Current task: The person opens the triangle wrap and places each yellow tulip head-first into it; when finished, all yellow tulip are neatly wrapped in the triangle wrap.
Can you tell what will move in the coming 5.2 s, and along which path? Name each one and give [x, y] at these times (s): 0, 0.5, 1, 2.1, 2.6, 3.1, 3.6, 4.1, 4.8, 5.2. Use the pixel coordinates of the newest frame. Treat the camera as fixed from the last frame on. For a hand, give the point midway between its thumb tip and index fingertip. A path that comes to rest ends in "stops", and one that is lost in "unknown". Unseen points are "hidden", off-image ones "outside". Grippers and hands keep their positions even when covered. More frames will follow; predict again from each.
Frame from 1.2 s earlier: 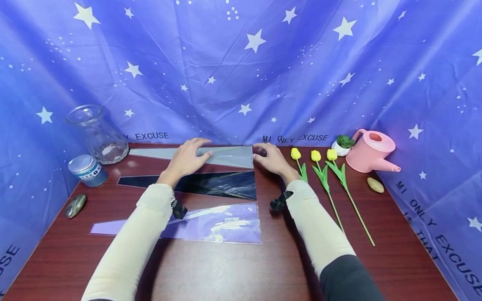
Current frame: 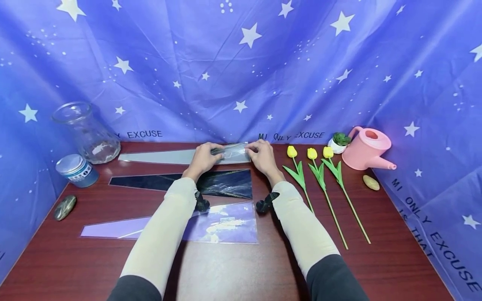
yellow tulip: [304, 188] [304, 188] [304, 188] [305, 191] [309, 185] [317, 159] [327, 145] [317, 137] [281, 148] [273, 150]
right hand: [248, 148] [249, 144] [294, 162] [313, 199] [315, 195] [314, 173] [313, 154] [300, 142] [271, 149] [265, 151]

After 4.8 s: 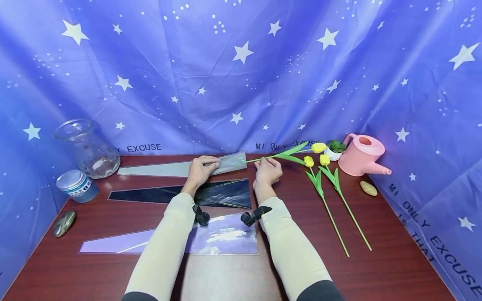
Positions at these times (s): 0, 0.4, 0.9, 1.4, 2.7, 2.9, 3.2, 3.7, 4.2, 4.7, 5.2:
yellow tulip: [276, 156] [268, 158] [261, 158] [257, 165] [257, 165] [257, 165] [256, 165] [255, 161] [245, 164] [229, 166] [226, 167]
right hand: [268, 158] [261, 160] [256, 160] [270, 153] [292, 153] [291, 156] [290, 158] [288, 156] [277, 158] [261, 162] [262, 163]

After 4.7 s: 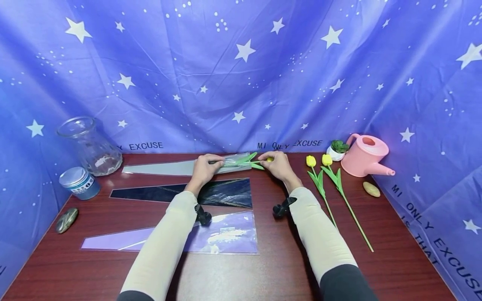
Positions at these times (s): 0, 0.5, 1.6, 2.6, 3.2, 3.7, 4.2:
yellow tulip: [230, 165] [228, 166] [220, 165] [200, 165] [196, 164] stops
left hand: [227, 161] [227, 162] [227, 160] [228, 159] [226, 158] [227, 171] [224, 189]
right hand: [263, 162] [263, 162] [265, 161] [249, 160] [260, 160] [256, 181] [247, 191]

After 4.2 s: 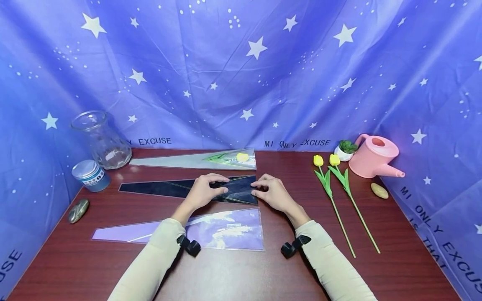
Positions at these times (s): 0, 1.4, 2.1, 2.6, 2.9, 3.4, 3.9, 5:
yellow tulip: [333, 199] [333, 199] [333, 199] [333, 199] [333, 199] [332, 200] [330, 193] [316, 165]
right hand: [254, 189] [256, 179] [328, 193] [343, 206] [341, 205] [339, 206] [338, 200] [309, 171]

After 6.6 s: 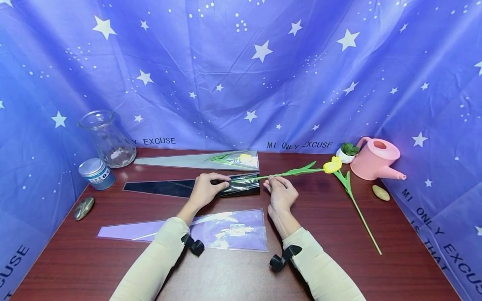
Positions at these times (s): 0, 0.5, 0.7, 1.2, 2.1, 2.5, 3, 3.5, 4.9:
yellow tulip: [281, 176] [274, 178] [269, 182] [272, 194] [274, 194] [274, 195] [260, 188] [237, 187] [236, 189]
right hand: [275, 177] [270, 178] [269, 179] [307, 167] [312, 195] [311, 198] [297, 189] [275, 186] [289, 187]

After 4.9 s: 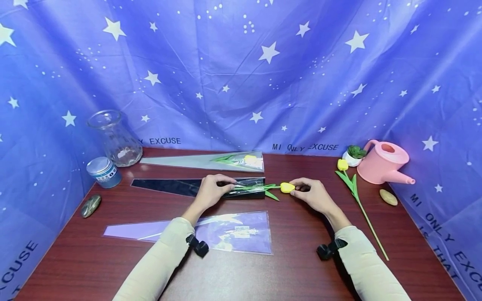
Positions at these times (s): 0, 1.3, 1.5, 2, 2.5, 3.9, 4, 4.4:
yellow tulip: [241, 190] [226, 189] [224, 189] [216, 187] [214, 186] stops
left hand: [239, 185] [238, 183] [239, 183] [239, 182] [238, 181] [233, 218] stops
right hand: [294, 190] [276, 184] [274, 184] [264, 184] [263, 185] [270, 220] [269, 221] [267, 224]

